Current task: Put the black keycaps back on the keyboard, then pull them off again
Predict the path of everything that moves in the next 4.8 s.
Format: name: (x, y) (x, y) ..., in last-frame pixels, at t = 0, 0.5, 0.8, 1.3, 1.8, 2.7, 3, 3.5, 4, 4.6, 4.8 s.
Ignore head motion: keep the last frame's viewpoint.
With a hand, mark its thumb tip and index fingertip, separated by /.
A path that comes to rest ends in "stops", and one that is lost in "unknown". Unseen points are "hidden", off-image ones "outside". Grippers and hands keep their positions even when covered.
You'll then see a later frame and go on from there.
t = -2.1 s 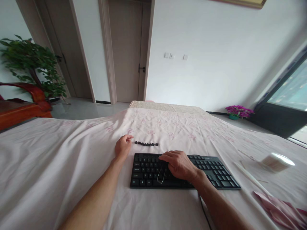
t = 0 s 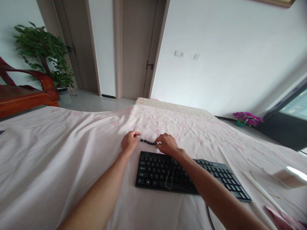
wire keycap puller with black handle: (173, 165) (173, 165) (173, 165) (173, 165) (173, 165) (173, 165) (173, 165) (173, 165) (172, 171) (193, 150) (194, 150)
left hand: (136, 137)/(139, 135) (136, 137)/(140, 135) (136, 137)/(140, 135) (138, 138)/(142, 135) (144, 143)/(145, 139) (146, 144)/(146, 139) (146, 144)/(146, 139) (137, 129)/(140, 132) (134, 128)/(137, 132) (164, 130)/(165, 133) (181, 147)/(182, 147)
right hand: (158, 145)/(156, 143) (158, 144)/(157, 142) (155, 144)/(155, 143) (154, 144)/(154, 141) (149, 143)/(150, 143) (163, 145)/(162, 140) (161, 146)/(160, 144) (174, 155)/(164, 153) (181, 173)/(172, 170) (196, 148)/(191, 148) (199, 150)/(192, 152)

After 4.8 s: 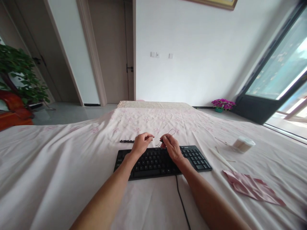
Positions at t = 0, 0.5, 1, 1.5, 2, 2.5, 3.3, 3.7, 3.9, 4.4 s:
wire keycap puller with black handle: (163, 139) (159, 141) (157, 142) (159, 142) (160, 144) (165, 144) (164, 144) (168, 136) (167, 136) (164, 141)
black keycap: hidden hidden hidden hidden (153, 146) (146, 135) (147, 139) stops
left hand: (152, 138)/(154, 138) (151, 145)/(155, 145) (154, 150)/(156, 149) (157, 150)/(156, 149) (158, 150)/(158, 149) (147, 138)/(147, 134) (146, 141)/(148, 140) (146, 141)/(148, 138) (153, 141)/(155, 139) (159, 149)/(163, 148)
right hand: (164, 137)/(161, 140) (156, 142)/(155, 146) (155, 142)/(154, 146) (157, 142)/(156, 147) (160, 142)/(158, 145) (164, 140)/(160, 140) (161, 140)/(157, 141) (168, 134)/(164, 137) (168, 134)/(164, 138) (162, 141)/(161, 146)

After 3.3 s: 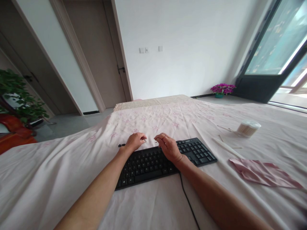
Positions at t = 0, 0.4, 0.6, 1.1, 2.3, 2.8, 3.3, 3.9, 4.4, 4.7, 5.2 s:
wire keycap puller with black handle: (162, 142) (165, 133) (165, 133) (162, 138) (163, 138) (164, 138) (166, 139) (159, 139) (143, 132) (145, 133) (110, 137)
black keycap: hidden hidden hidden hidden hidden hidden (164, 147) (162, 146) (160, 145) (163, 146) (157, 138)
left hand: (145, 141)/(147, 140) (145, 141)/(147, 138) (152, 140)/(154, 138) (159, 147)/(163, 146) (158, 148)/(161, 148) (156, 145)/(161, 143) (163, 150)/(164, 146) (159, 143)/(160, 145) (149, 137)/(152, 138) (152, 138)/(155, 139) (114, 140)/(117, 139)
right hand: (158, 139)/(155, 141) (165, 131)/(161, 134) (164, 132)/(161, 135) (159, 139)/(160, 144) (160, 139)/(161, 144) (162, 137)/(161, 144) (164, 138)/(162, 143) (160, 141)/(156, 135) (155, 146)/(152, 142) (153, 147)/(152, 144) (157, 140)/(154, 137)

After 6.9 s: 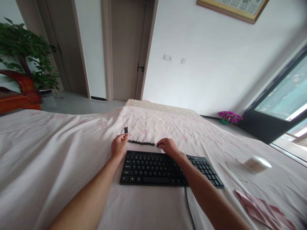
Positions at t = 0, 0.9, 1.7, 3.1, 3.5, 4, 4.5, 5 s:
wire keycap puller with black handle: (126, 130) (126, 130) (126, 130) (182, 149) (181, 149) (182, 150) (183, 153) (183, 153)
left hand: (129, 136)/(129, 135) (129, 135)/(129, 135) (129, 135)/(129, 135) (172, 151)/(175, 151) (173, 154)/(174, 154) (174, 156)/(174, 154) (177, 156)/(175, 156) (177, 156)/(176, 155)
right hand: (160, 146)/(157, 145) (154, 144)/(153, 143) (156, 145)/(153, 142) (181, 148)/(178, 152) (177, 150)/(176, 154) (178, 150)/(176, 152) (178, 153)/(176, 154) (180, 153)/(176, 153)

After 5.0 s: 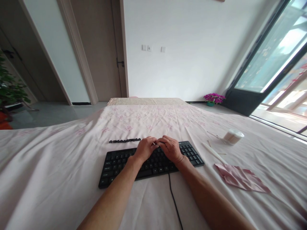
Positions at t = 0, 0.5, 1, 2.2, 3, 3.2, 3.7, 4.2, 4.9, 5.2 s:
wire keycap puller with black handle: (163, 142) (167, 137) (166, 138) (169, 139) (164, 138) (163, 138) (168, 136) (171, 135) stops
black keycap: (155, 143) (148, 132) (145, 137) stops
left hand: (158, 145)/(159, 145) (146, 133)/(147, 131) (143, 138)/(146, 137) (159, 146)/(163, 144) (163, 145)/(162, 147) (162, 146)/(164, 146) (163, 146)/(165, 145) (162, 146)/(163, 147) stops
right hand: (159, 142)/(157, 143) (165, 135)/(162, 136) (163, 136)/(161, 138) (167, 137)/(165, 142) (160, 140)/(160, 141) (160, 140)/(159, 141) (166, 136)/(163, 138) (170, 133)/(167, 136) stops

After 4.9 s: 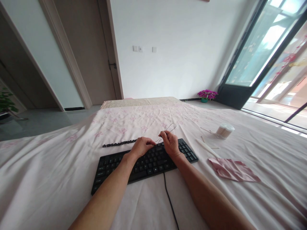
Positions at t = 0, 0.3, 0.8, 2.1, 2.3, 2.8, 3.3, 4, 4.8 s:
wire keycap puller with black handle: (165, 134) (164, 133) (164, 134) (167, 133) (167, 133) (161, 137) (158, 138) (161, 137) (161, 140)
black keycap: (154, 146) (154, 145) (148, 136) (141, 135) (141, 136) (140, 137) stops
left hand: (154, 146)/(156, 146) (154, 147)/(156, 146) (147, 136)/(147, 136) (142, 137)/(142, 134) (151, 137)/(152, 137) (156, 143)/(159, 142) (159, 146)/(159, 146) (160, 144)/(161, 144) (161, 142)/(162, 143)
right hand: (163, 132)/(160, 136) (162, 132)/(160, 136) (162, 132)/(160, 136) (163, 131)/(162, 136) (164, 132)/(163, 137) (157, 138)/(156, 141) (154, 141)/(154, 143) (158, 138)/(157, 142) (158, 140)/(156, 141)

